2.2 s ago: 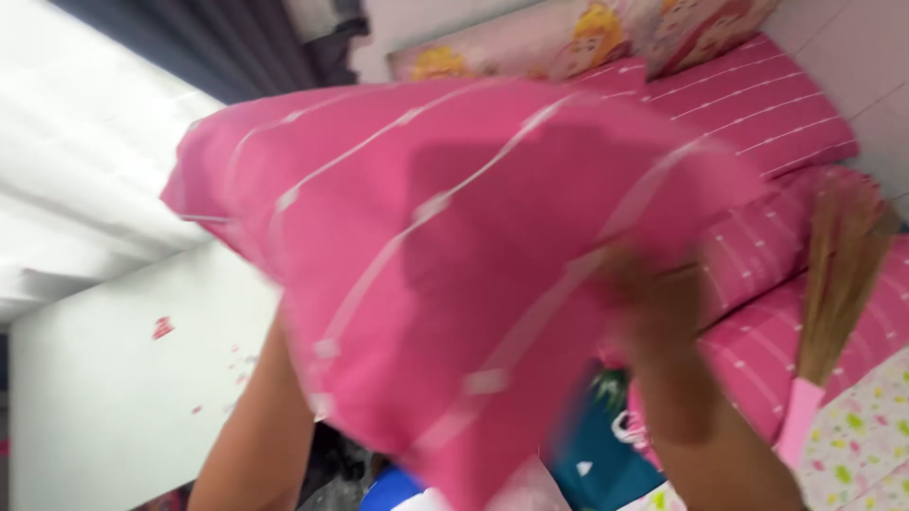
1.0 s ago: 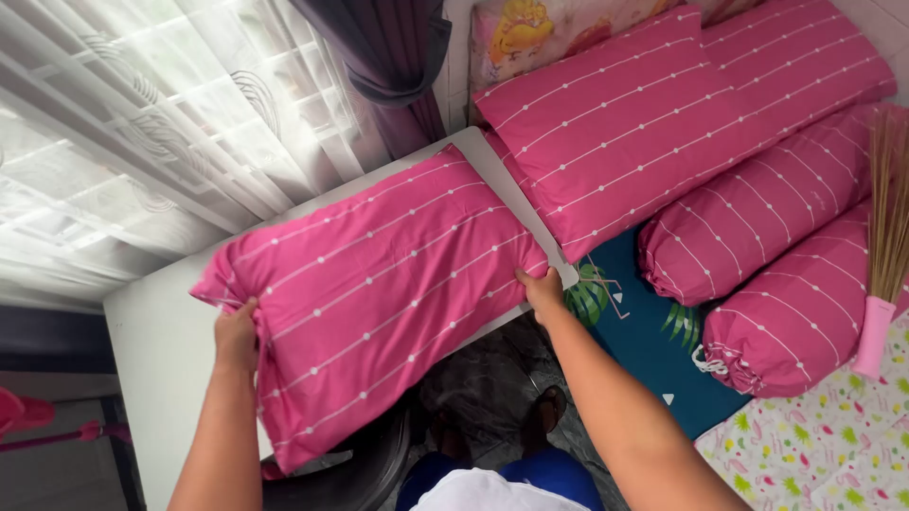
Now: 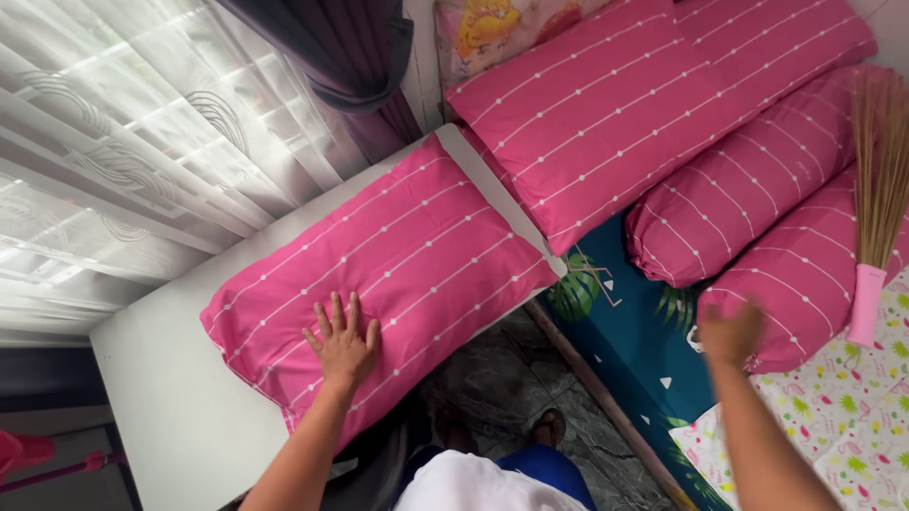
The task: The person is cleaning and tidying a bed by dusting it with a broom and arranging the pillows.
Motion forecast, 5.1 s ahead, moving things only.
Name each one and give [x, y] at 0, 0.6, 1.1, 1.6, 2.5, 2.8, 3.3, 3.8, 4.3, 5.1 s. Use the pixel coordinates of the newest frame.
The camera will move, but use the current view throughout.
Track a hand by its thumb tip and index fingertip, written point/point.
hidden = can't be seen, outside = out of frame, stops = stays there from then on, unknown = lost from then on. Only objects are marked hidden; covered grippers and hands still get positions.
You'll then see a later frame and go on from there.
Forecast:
pink striped pillow: [381, 281] [385, 275] [386, 283] [394, 302] [398, 303] [386, 316] [379, 325] [381, 313] [391, 309] [397, 290]
stick broom with pink handle: [875, 213] [902, 232] [881, 210] [470, 309] [369, 444] [440, 338] [463, 306] [426, 336] [426, 346] [474, 291]
left hand: [378, 326]/[353, 296] [366, 328]/[337, 301] [374, 329]/[342, 300] [328, 368]/[297, 342] [307, 410]/[307, 419] [310, 416]/[293, 409] [326, 389]/[275, 362] [314, 376]/[269, 354] [316, 365]/[274, 345] [335, 361]/[305, 341]
right hand: [710, 303]/[745, 296] [835, 323]/[860, 341] [830, 289]/[812, 307] [522, 426]/[535, 422] outside/[497, 480] [507, 454]/[519, 441] [511, 430]/[521, 417] [499, 467]/[512, 431] [505, 479]/[514, 432] [536, 401]/[547, 365]

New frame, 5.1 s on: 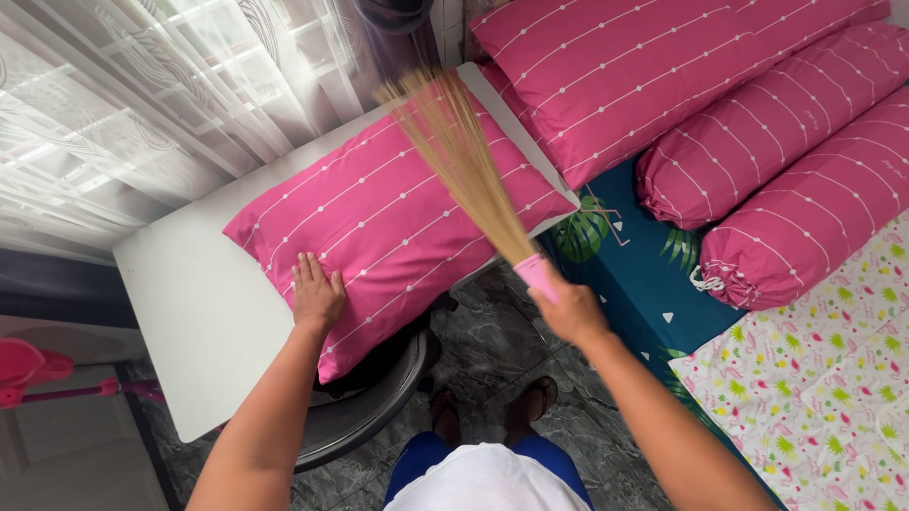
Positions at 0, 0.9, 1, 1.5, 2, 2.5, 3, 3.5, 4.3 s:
pink striped pillow: [398, 213] [400, 216] [396, 220] [389, 223] [394, 231] stops
stick broom with pink handle: [476, 192] [362, 288] [440, 217] [428, 218] [453, 240] [473, 214] [438, 271] [430, 299] [620, 216]
left hand: [338, 271]/[308, 253] [335, 287]/[312, 266] [337, 287]/[310, 262] [359, 319]/[329, 287] [253, 337]/[221, 324] [380, 435]/[356, 433] [400, 407]/[372, 399] [380, 382]/[379, 379] [455, 277]/[446, 247]
right hand: [531, 294]/[542, 264] [484, 350]/[484, 312] [512, 319]/[522, 286] [495, 336]/[503, 301] [529, 354]/[537, 316] [542, 340]/[551, 306] [536, 349]/[535, 311] [554, 342]/[545, 306] [649, 370]/[653, 338]

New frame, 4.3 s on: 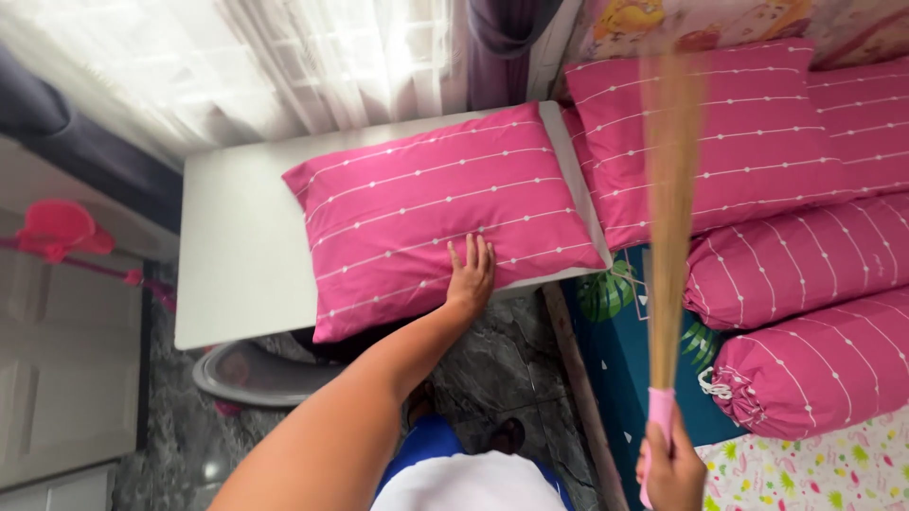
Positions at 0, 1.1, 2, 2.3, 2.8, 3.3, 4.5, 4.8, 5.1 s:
pink striped pillow: [443, 216] [389, 151] [419, 211] [418, 220] [418, 210] [414, 218] [413, 209] stops
stick broom with pink handle: [668, 270] [716, 211] [391, 251] [515, 229] [523, 234] [505, 240] [487, 201] [358, 192] [407, 158]
left hand: [486, 272]/[488, 241] [318, 211]/[324, 197] [308, 257]/[295, 267] [317, 250]/[284, 230] [351, 242]/[327, 210] [352, 231]/[336, 199] [355, 225]/[336, 196] [353, 228]/[332, 203] [351, 248]/[330, 222]
right hand: [644, 426]/[657, 398] [642, 416]/[669, 385] [467, 351]/[473, 321] [520, 360]/[535, 330] [529, 369]/[545, 338] [519, 367]/[538, 349] [537, 319]/[557, 322] [467, 260]/[491, 254] [482, 219]/[506, 221]

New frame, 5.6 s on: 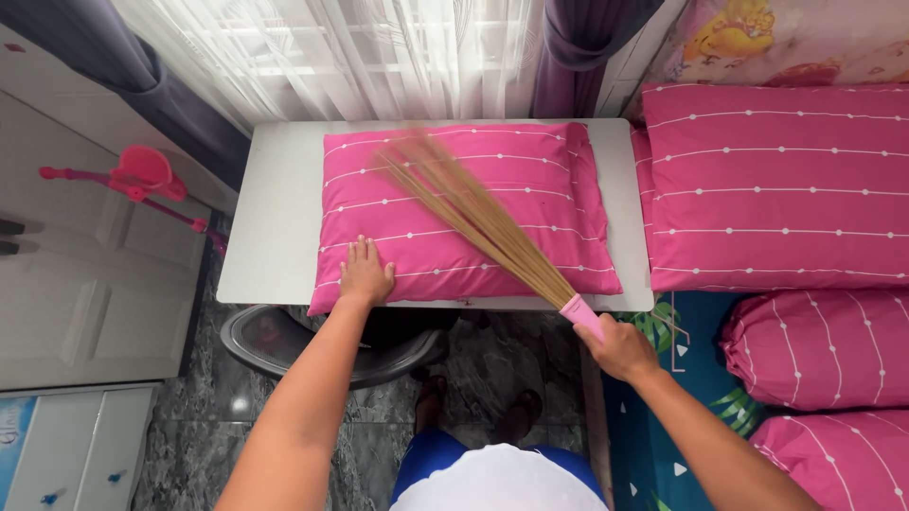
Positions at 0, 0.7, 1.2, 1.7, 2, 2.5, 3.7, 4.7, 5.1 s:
pink striped pillow: [466, 213] [452, 216] [457, 216] [456, 219] [454, 222] [451, 216] [441, 215] [453, 194] [448, 204]
stick broom with pink handle: [494, 234] [290, 105] [493, 212] [464, 248] [519, 247] [543, 230] [544, 243] [425, 236] [481, 243]
left hand: [392, 265]/[368, 237] [377, 293]/[362, 294] [345, 304]/[340, 306] [390, 248]/[374, 210] [391, 252]/[377, 215] [391, 256]/[378, 220] [390, 250]/[378, 210] [390, 241]/[376, 200] [388, 248]/[374, 210]
right hand: [578, 329]/[598, 330] [483, 220]/[509, 212] [578, 327]/[595, 329] [538, 347]/[560, 354] [544, 354]/[564, 369] [540, 337]/[555, 355] [530, 373]/[547, 390] [473, 349]/[500, 359] [515, 364]/[535, 373]

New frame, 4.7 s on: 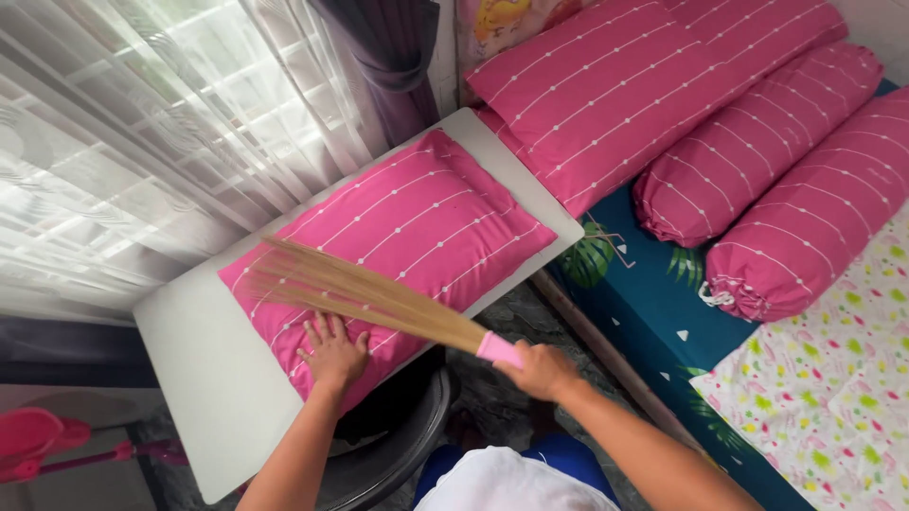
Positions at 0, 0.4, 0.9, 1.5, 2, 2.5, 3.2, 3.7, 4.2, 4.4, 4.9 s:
pink striped pillow: [391, 258] [393, 268] [399, 273] [396, 276] [394, 274] stops
stick broom with pink handle: [395, 305] [442, 280] [497, 241] [469, 249] [442, 271] [414, 279] [420, 312] [467, 264] [481, 256] [458, 278] [382, 310]
left hand: [365, 332]/[329, 307] [368, 339]/[332, 316] [374, 341]/[337, 317] [388, 343]/[340, 317] [389, 343]/[340, 315] [382, 321]/[333, 296] [383, 322]/[337, 297] [383, 321]/[338, 297] [386, 320]/[340, 297] [386, 321]/[340, 298] [382, 329]/[333, 307]
right hand: [500, 365]/[523, 358] [538, 351]/[556, 347] [569, 322]/[587, 326] [547, 319]/[567, 321] [535, 331]/[554, 331] [505, 330]/[524, 327] [543, 368]/[558, 362] [560, 339]/[577, 339] [571, 333]/[590, 335] [564, 343]/[581, 342] [492, 344]/[511, 336]

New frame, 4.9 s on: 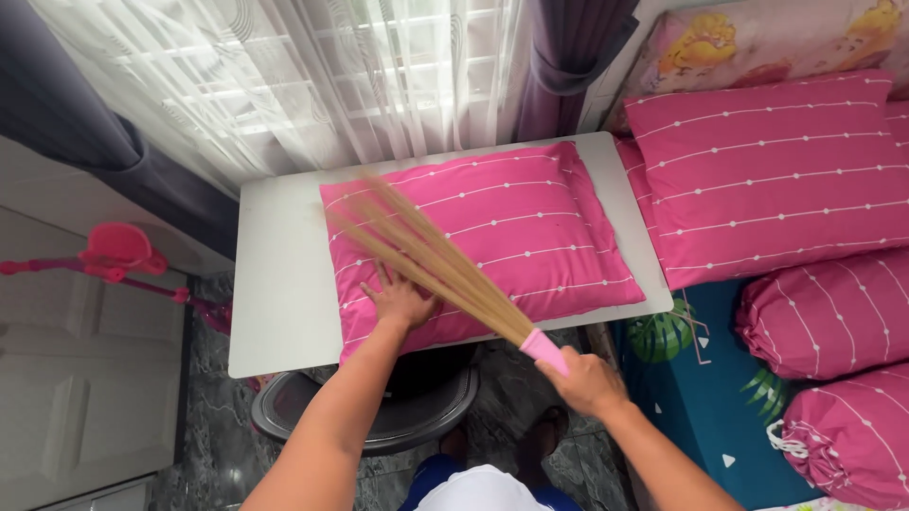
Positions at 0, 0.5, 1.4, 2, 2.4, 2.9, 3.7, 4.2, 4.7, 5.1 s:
pink striped pillow: [476, 244] [478, 252] [481, 247] [479, 246] [477, 249] [473, 256] [339, 191] [265, 106] [259, 139] [262, 208]
stick broom with pink handle: [454, 280] [600, 266] [567, 254] [489, 272] [556, 271] [628, 288] [591, 233] [503, 262] [435, 258] [437, 295]
left hand: [444, 296]/[410, 254] [447, 294]/[416, 254] [450, 293]/[419, 254] [449, 293]/[418, 254] [449, 293]/[418, 254] [379, 307]/[340, 298] [254, 181]/[258, 167] [153, 42]/[143, 26] [179, 114]/[166, 79] [167, 204]/[153, 185]
right hand: [543, 365]/[564, 366] [648, 396]/[661, 404] [620, 370]/[635, 379] [569, 364]/[587, 368] [604, 394]/[619, 404] [643, 417]/[655, 435] [575, 422]/[563, 435] [533, 398]/[517, 424] [491, 422]/[491, 448] [484, 411]/[489, 440]

